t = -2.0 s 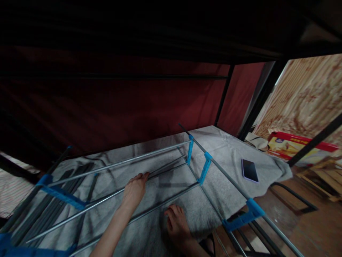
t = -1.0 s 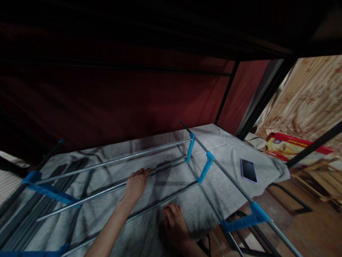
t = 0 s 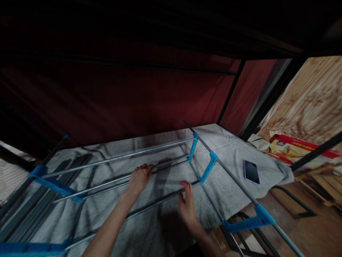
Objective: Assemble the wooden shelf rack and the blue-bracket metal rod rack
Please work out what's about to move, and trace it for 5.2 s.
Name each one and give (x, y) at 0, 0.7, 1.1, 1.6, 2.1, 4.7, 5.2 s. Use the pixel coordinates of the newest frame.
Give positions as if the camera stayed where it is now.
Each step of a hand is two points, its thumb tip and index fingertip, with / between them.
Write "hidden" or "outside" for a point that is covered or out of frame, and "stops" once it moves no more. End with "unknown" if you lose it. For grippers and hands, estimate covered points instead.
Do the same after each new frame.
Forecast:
metal rod rack with blue brackets: (156, 186) (154, 188) (153, 188) (144, 193) stops
gray metal rod: (131, 175) (134, 172) (133, 172) (140, 172) (138, 174) (135, 175) (135, 174)
left hand: (152, 170)/(153, 167) (153, 168)/(153, 167) (152, 168)/(153, 167) (152, 172)/(153, 170) (149, 172)/(154, 170) (80, 189)/(81, 191) unknown
right hand: (182, 196)/(180, 185) (190, 162)/(192, 154) (190, 162)/(191, 154) (173, 175)/(169, 165) (108, 188)/(102, 188) (63, 204)/(74, 193) (62, 202)/(72, 195)

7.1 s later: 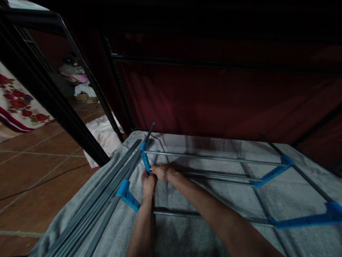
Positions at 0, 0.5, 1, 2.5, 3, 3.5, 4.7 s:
metal rod rack with blue brackets: (205, 196) (204, 196) (205, 196) (205, 196) (201, 195) (212, 200) (209, 201)
gray metal rod: (199, 172) (199, 173) (200, 172) (202, 173) (202, 173) (211, 175) (206, 177)
left hand: (153, 173)/(154, 170) (154, 174)/(154, 170) (154, 175)/(155, 170) (156, 175)/(155, 175) (157, 176)/(154, 178) (162, 177)/(160, 178) (158, 178)/(157, 176)
right hand: (152, 174)/(151, 172) (153, 174)/(150, 172) (153, 172)/(151, 172) (199, 191)/(193, 182) (241, 199)/(234, 190) (206, 185)/(199, 179) (198, 185)/(193, 181)

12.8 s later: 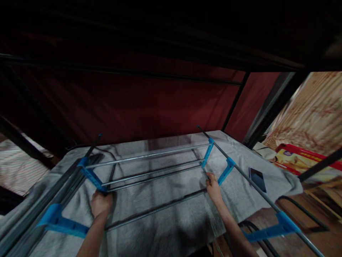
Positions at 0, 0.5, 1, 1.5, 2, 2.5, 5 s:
left hand: (112, 192)/(108, 192) (108, 192)/(105, 192) (107, 190)/(104, 192) (108, 189)/(107, 193) (110, 188)/(105, 193) (112, 192)/(94, 195) unknown
right hand: (208, 181)/(206, 174) (204, 174)/(211, 166) (201, 168)/(205, 162) (200, 168)/(205, 161) (201, 169)/(203, 163) (194, 188)/(191, 177) (190, 211)/(185, 195)

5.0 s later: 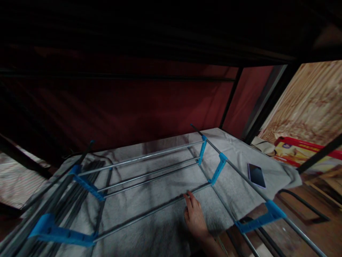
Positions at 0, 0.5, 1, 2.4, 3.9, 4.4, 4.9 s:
metal rod rack with blue brackets: (163, 186) (163, 186) (163, 186) (163, 186) (166, 185) (155, 192) (155, 192)
gray metal rod: hidden hidden (146, 148) (145, 180) (148, 166) (151, 166) (153, 167)
right hand: (190, 212)/(184, 196) (191, 213)/(184, 195) (190, 212)/(184, 195) (204, 158)/(207, 150) (202, 155)/(202, 147) (185, 165)/(180, 157) (177, 162)/(173, 159)

